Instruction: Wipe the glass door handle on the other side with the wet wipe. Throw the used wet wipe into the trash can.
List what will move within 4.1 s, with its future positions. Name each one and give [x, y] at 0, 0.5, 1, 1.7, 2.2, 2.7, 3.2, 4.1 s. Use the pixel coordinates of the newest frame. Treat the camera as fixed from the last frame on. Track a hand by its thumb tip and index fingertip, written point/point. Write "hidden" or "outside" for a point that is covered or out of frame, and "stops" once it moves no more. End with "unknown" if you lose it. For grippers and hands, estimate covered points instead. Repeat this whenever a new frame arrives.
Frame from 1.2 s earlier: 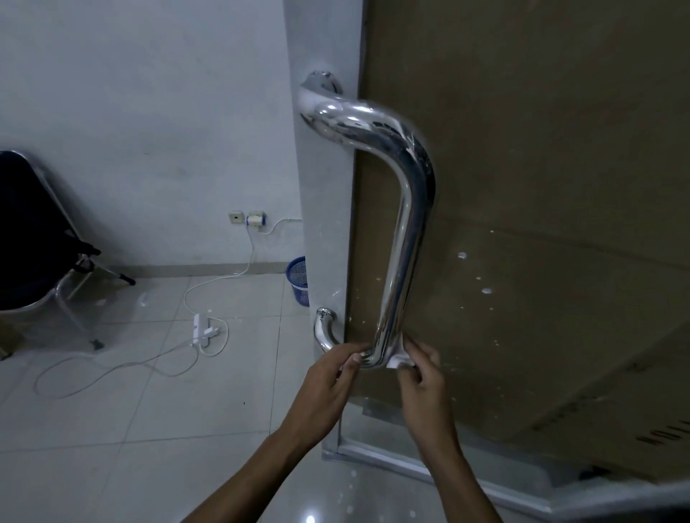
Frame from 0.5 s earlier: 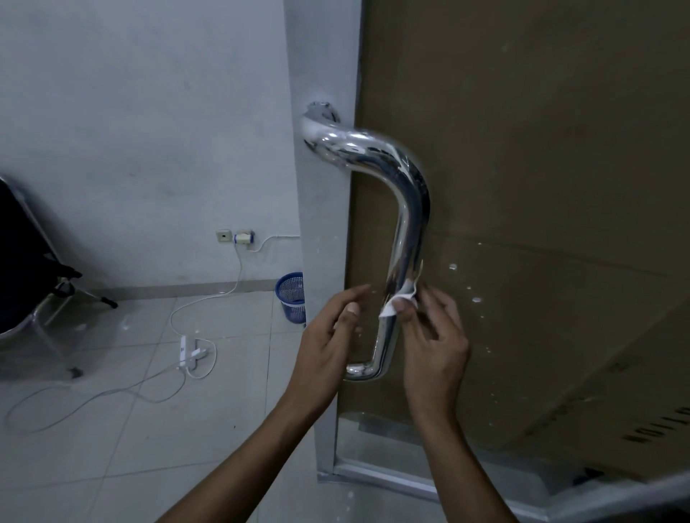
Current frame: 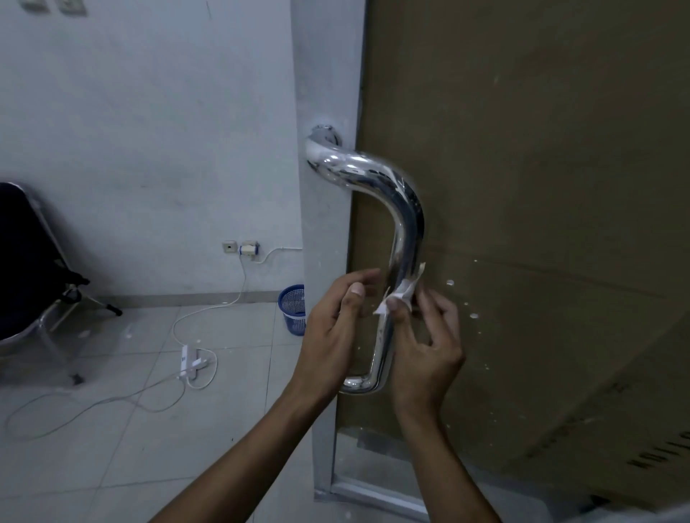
white wet wipe: [400, 294] [402, 195] [413, 241] [259, 162] [154, 249] [183, 278] [231, 239] [275, 206]
left hand: [356, 284]/[380, 273] [352, 250]/[376, 235] [369, 253]/[391, 236] [217, 197]/[248, 182] [152, 245]/[170, 234] [176, 276]/[183, 275] [224, 236]/[229, 234] [273, 206]/[277, 203]
right hand: [393, 299]/[412, 281] [404, 211]/[421, 180] [402, 254]/[427, 228] [272, 169]/[274, 154] [146, 249]/[144, 238] [181, 278]/[188, 281] [239, 240]/[237, 235] [275, 207]/[275, 207]

